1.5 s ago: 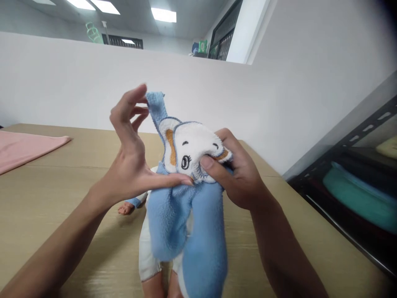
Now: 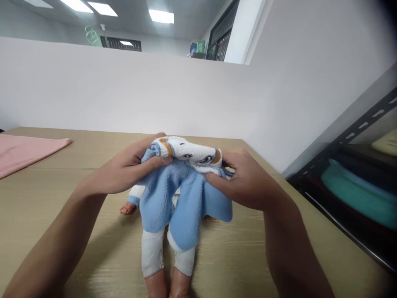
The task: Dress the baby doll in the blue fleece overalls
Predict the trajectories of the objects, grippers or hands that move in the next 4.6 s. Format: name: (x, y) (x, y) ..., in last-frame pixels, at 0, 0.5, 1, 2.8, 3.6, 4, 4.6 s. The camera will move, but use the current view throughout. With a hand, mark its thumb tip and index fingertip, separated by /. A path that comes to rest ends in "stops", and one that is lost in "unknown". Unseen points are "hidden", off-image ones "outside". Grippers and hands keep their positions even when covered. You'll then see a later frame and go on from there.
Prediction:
blue fleece overalls: (183, 182) (184, 190) (177, 196) (183, 188) outside (156, 294) outside
left hand: (173, 156)/(172, 158) (170, 190)/(168, 179) (174, 153)/(177, 162) (174, 220)/(173, 195) (148, 295)/(149, 274) (142, 295)/(143, 259) outside/(147, 267)
right hand: (204, 172)/(201, 173) (201, 171)/(198, 171) (191, 194)/(179, 188) (180, 209)/(175, 182) (163, 293)/(149, 281) outside/(156, 279) outside/(159, 262)

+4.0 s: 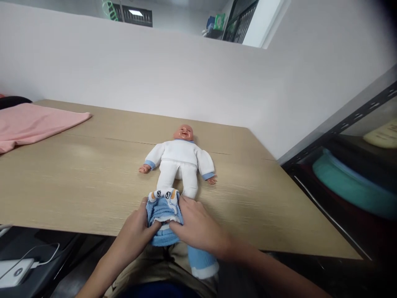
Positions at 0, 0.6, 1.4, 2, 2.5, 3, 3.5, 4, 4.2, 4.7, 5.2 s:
blue fleece overalls: (167, 217) (165, 222) (172, 199) (179, 199) (183, 195) (190, 192) (192, 192) (192, 193) (191, 190) (190, 188) (189, 185)
left hand: (158, 217)/(157, 201) (156, 226)/(161, 205) (156, 197)/(162, 190) (153, 180)/(148, 184) (183, 185)/(182, 176) (183, 191)/(189, 184) (183, 190)/(185, 193) (189, 184)/(189, 191) (183, 183)/(185, 187) (187, 181)/(188, 187) (183, 195)/(186, 191)
right hand: (174, 220)/(168, 208) (174, 225)/(169, 202) (177, 201)/(171, 196) (189, 189)/(193, 185) (189, 193)/(191, 182) (206, 185)/(198, 185) (207, 202)/(196, 196) (208, 208)/(188, 196) (208, 189)/(191, 182) (211, 202)/(188, 188) (202, 185)/(202, 175)

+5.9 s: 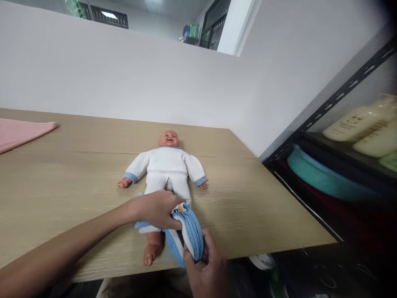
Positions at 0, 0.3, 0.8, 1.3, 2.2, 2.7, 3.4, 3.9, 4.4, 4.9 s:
blue fleece overalls: (186, 227) (187, 232) (186, 228) (186, 226) (183, 209) (174, 207) (173, 202) (168, 192) stops
left hand: (180, 225)/(180, 216) (174, 237)/(183, 216) (174, 233)/(185, 208) (176, 229)/(186, 205) (181, 222)/(185, 200) (157, 211)/(158, 197) (157, 194)/(154, 191) (153, 171)/(145, 177) (152, 172)/(151, 174) (156, 164)/(153, 168)
right hand: (189, 245)/(194, 233) (202, 244)/(200, 231) (194, 240)/(197, 222) (189, 240)/(201, 217) (199, 223)/(196, 203) (194, 189)/(194, 190) (185, 175)/(185, 174) (180, 170)/(183, 165) (188, 173)/(186, 174) (185, 170)/(190, 175)

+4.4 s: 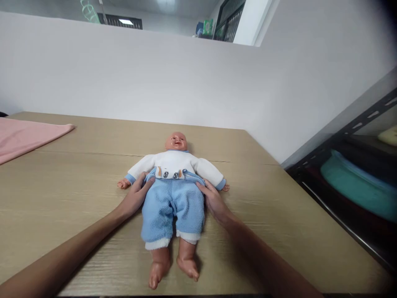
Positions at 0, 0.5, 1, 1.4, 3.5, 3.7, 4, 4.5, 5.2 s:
blue fleece overalls: (173, 201) (174, 201) (175, 201) (174, 199) (176, 192) (176, 193) (177, 195) stops
left hand: (156, 178)/(156, 179) (160, 169)/(157, 174) (156, 179)/(155, 182) (158, 174)/(155, 178) (157, 176)/(155, 177) (155, 173)/(153, 174) (155, 173)/(154, 176) (149, 164)/(158, 164) (150, 165)/(153, 167)

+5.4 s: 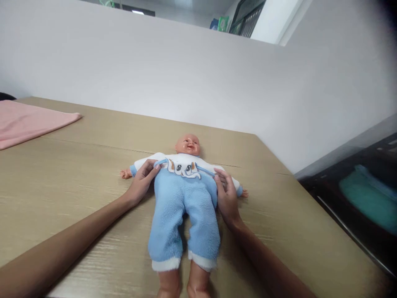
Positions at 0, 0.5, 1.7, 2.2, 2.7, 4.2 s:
blue fleece overalls: (185, 202) (186, 202) (181, 193) (181, 196) (183, 197) (184, 199)
left hand: (162, 165)/(162, 168) (159, 166)/(158, 168) (152, 155)/(153, 158) (161, 151)/(160, 157) (174, 151)/(175, 154) unknown
right hand: (216, 174)/(215, 170) (162, 150)/(154, 149) (162, 156)/(164, 157) (168, 151)/(171, 157) (173, 149)/(177, 153) (227, 179)/(227, 174)

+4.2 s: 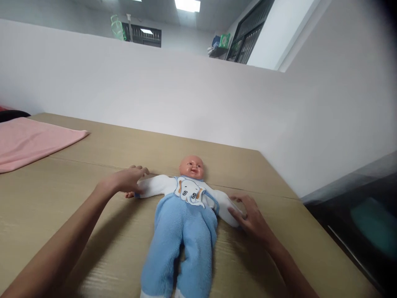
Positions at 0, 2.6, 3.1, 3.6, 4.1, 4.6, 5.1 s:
blue fleece overalls: (184, 227) (184, 233) (182, 233) (181, 235) (181, 234) (182, 232) (185, 230)

